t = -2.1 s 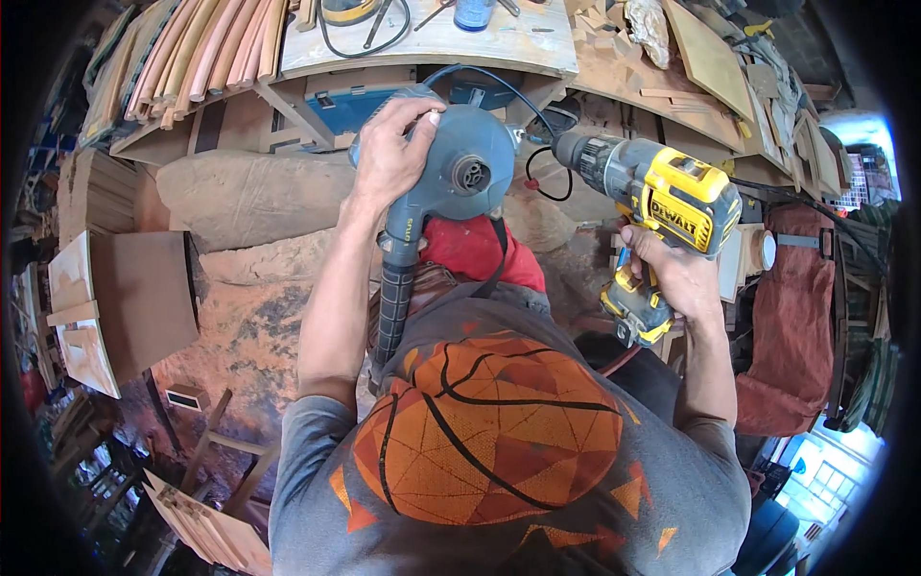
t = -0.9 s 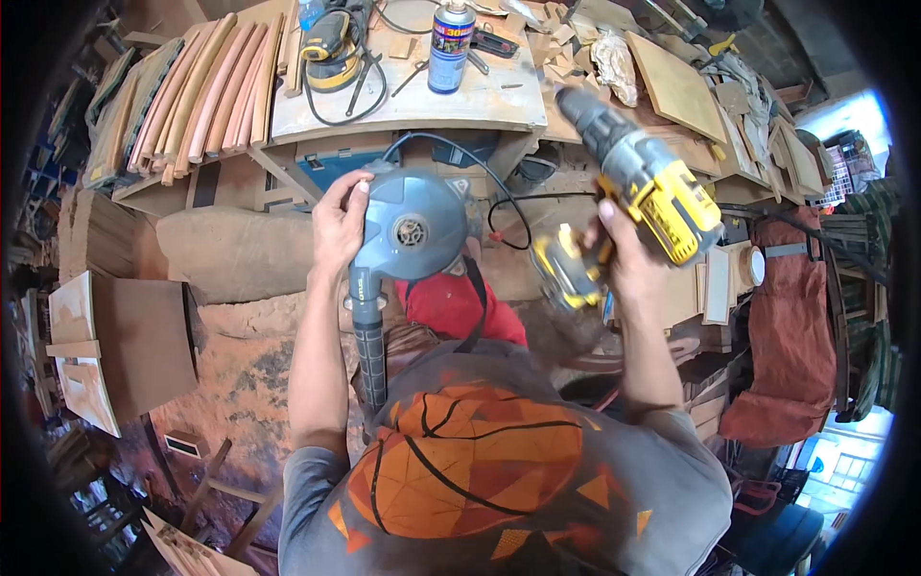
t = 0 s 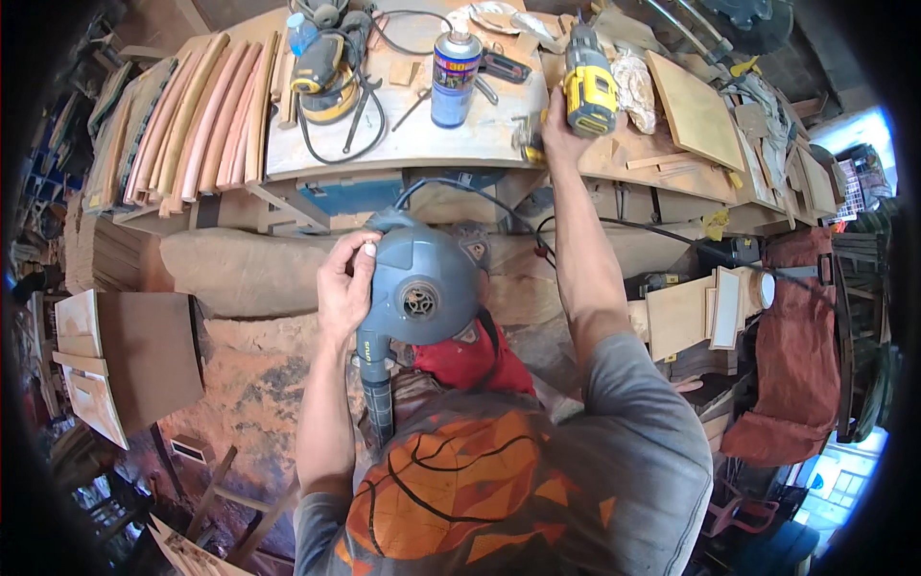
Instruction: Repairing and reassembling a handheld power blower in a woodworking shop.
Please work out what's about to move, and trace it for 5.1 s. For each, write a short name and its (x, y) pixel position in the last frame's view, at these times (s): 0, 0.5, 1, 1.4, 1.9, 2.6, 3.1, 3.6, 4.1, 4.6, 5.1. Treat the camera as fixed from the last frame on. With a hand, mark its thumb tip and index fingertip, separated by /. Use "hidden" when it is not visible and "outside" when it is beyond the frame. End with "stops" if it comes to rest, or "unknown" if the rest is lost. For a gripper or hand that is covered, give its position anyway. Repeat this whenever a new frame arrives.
blue-gray power blower: (417, 287) (422, 269) (434, 271) (429, 263) (445, 269) (439, 274) (442, 285) (444, 280) (449, 286) (463, 300) (464, 285)
yellow DeWalt cordless drill: (586, 94) (577, 82) (604, 86) (604, 86) (621, 95) (508, 40) (558, 85) (548, 62) stops
black blower nozzle tube: (378, 412) (381, 399) (384, 406) (380, 404) (393, 383) (397, 388) (391, 403) (396, 398) (394, 410) (396, 417) (403, 401)
left hand: (371, 244)/(375, 234) (377, 228)/(379, 217) (392, 226)/(395, 214) (386, 218)/(391, 207) (404, 223)/(410, 219) (393, 235)/(398, 228) (399, 245)/(403, 235) (400, 239)/(403, 228) (410, 243)/(408, 233) (439, 254)/(430, 245) (441, 241)/(426, 231)
right hand: (552, 90)/(574, 82) (546, 103)/(562, 100) (503, 240)/(502, 232) (629, 129)/(621, 127) (634, 88)/(617, 74) (530, 22)/(516, 16) (579, 59)/(567, 51) (565, 43)/(556, 35) (601, 68)/(599, 61) (441, 241)/(443, 234) (437, 233)/(439, 228)

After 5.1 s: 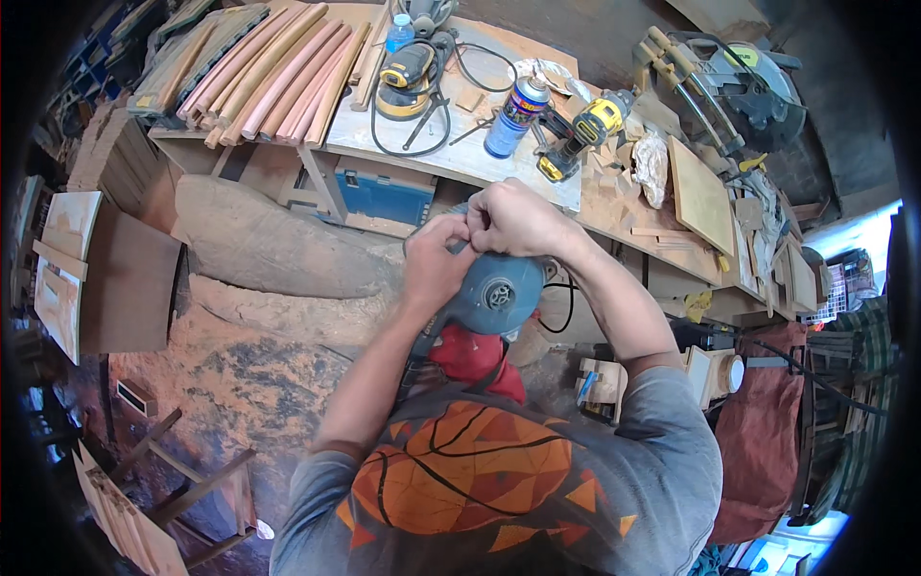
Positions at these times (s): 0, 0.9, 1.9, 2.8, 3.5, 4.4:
blue-gray power blower: (489, 287) (446, 283) (530, 254) (527, 269) (549, 333) (553, 335)
black blower nozzle tube: (406, 380) (384, 393) (417, 326) (388, 330) (471, 370) (469, 354)
left hand: (480, 244)/(470, 232) (424, 341)/(392, 269) (409, 330)/(429, 331) (443, 319)/(422, 305) (480, 396)/(468, 363) (470, 379)/(462, 359)
right hand: (482, 234)/(484, 230) (454, 108)/(454, 109) (541, 206)/(555, 193) (547, 239)/(565, 220) (587, 333)/(591, 312) (602, 307)/(593, 324)

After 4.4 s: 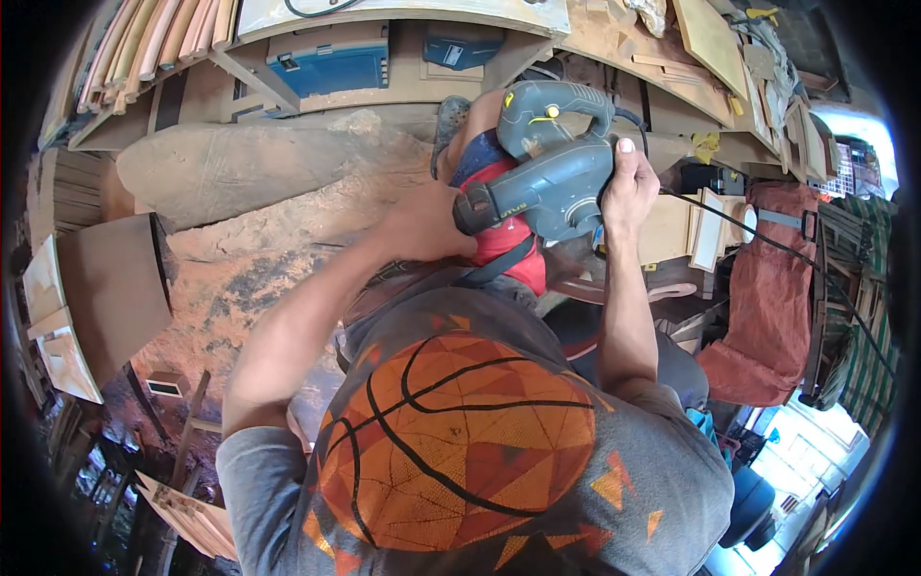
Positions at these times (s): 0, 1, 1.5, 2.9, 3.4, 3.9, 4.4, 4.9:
blue-gray power blower: (564, 176) (563, 177) (579, 150) (524, 117) (529, 130) (503, 106) (522, 136) (533, 159)
yellow DeWalt cordless drill: outside outside outside outside outside outside (874, 153) (775, 340)
black blower nozzle tube: (465, 213) (376, 285) outside outside stops
left hand: (471, 244)/(458, 221) (417, 279)/(423, 263) (413, 33)/outside (461, 182)/(445, 117) (451, 178)/(442, 129) (437, 171)/(419, 119) (451, 191)/(438, 144) (462, 213)/(465, 164)
right hand: (622, 139)/(611, 159) (622, 138)/(610, 154) (633, 100)/(617, 131) (534, 43)/(539, 74) outside outside (842, 86)/(821, 71) (708, 354)/(739, 291)

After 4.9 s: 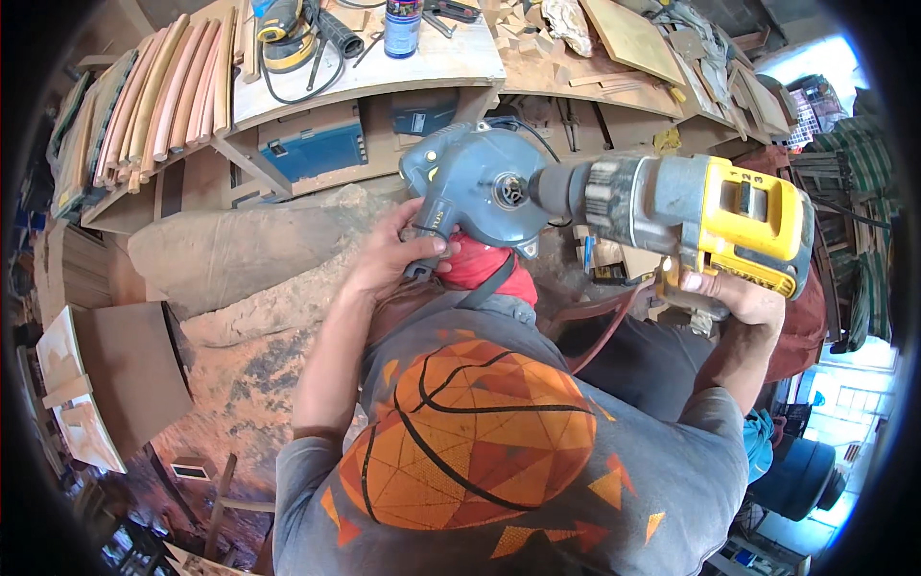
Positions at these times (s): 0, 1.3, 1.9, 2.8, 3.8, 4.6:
blue-gray power blower: (489, 186) (469, 174) (458, 175) (454, 177) (455, 172) (464, 173)
yellow DeWalt cordless drill: (705, 223) (659, 214) (680, 241) (649, 215) (658, 212) (639, 201)
left hand: (440, 242)/(437, 204) (409, 204)/(437, 209) (384, 204)/(419, 212) (392, 211)/(421, 219) (394, 208)/(425, 216) (416, 216)/(441, 218)
right hand: (679, 289)/(688, 226) (652, 279)/(656, 196) (656, 287)/(663, 209) (647, 269)/(649, 208) (656, 266)/(664, 216) (638, 256)/(644, 228)

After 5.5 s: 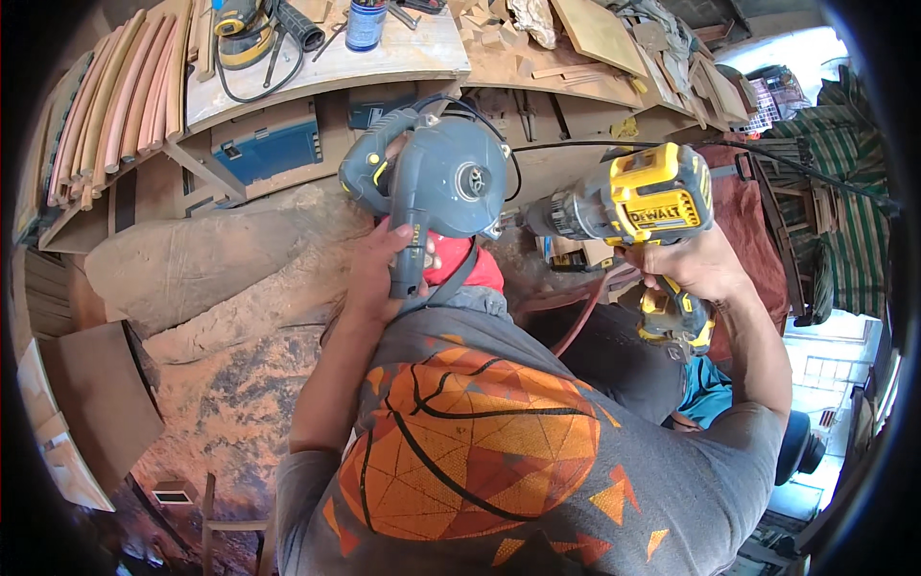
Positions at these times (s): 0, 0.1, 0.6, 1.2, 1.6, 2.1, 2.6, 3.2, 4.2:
blue-gray power blower: (446, 177) (446, 181) (428, 173) (420, 175) (415, 176) (416, 181) (424, 173) stops
yellow DeWalt cordless drill: (645, 204) (635, 208) (656, 204) (653, 203) (661, 199) (674, 183) (611, 215) (597, 194) (612, 205)
left hand: (399, 225)/(419, 223) (410, 232)/(426, 226) (378, 221)/(401, 220) (365, 224)/(392, 223) (357, 227)/(388, 226) (363, 229)/(390, 229) (377, 223)/(400, 221) stops
right hand: (634, 257)/(631, 232) (628, 265)/(623, 235) (648, 271)/(638, 247) (645, 269)/(636, 227) (651, 267)/(646, 210) (667, 254)/(668, 192) (608, 291)/(596, 221) (610, 286)/(577, 218) (611, 302)/(595, 207)

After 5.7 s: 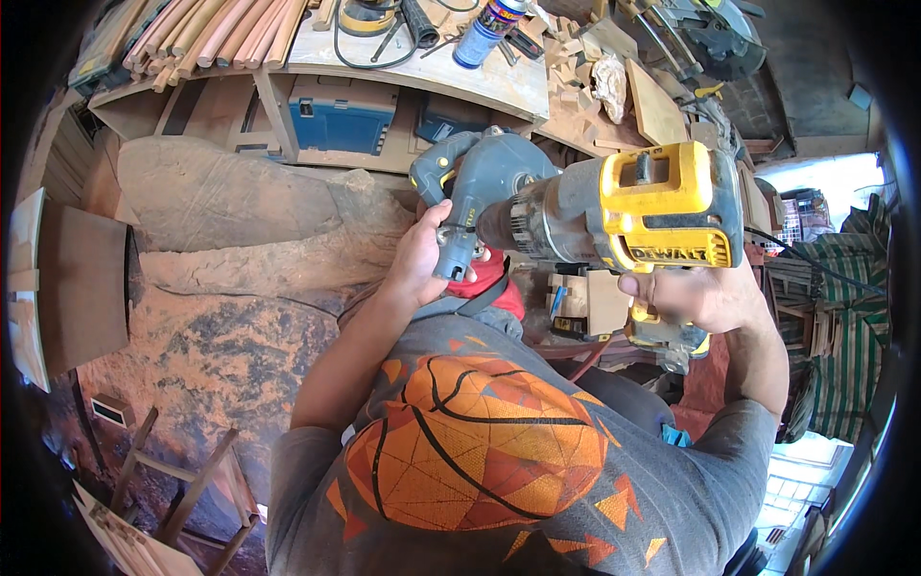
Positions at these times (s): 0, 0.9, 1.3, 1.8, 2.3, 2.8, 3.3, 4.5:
blue-gray power blower: (489, 176) (491, 172) (493, 173) (482, 180) (480, 191) (464, 194) (474, 182) (492, 178)
yellow DeWalt cordless drill: (645, 219) (642, 201) (646, 202) (722, 183) (637, 62) (578, 52) (584, 50) (590, 51)
left hand: (443, 200)/(474, 210) (446, 204)/(476, 211) (443, 202)/(472, 213) (438, 204)/(462, 215) (422, 219)/(445, 230) (398, 222)/(423, 236) (406, 210)/(437, 226) (435, 209)/(461, 218)
right hand: (628, 295)/(623, 226) (623, 291)/(621, 233) (629, 296)/(622, 229) (689, 246)/(696, 199) (607, 56)/(626, 58) (552, 51)/(566, 50) (553, 71)/(569, 76) (544, 237)/(551, 235)

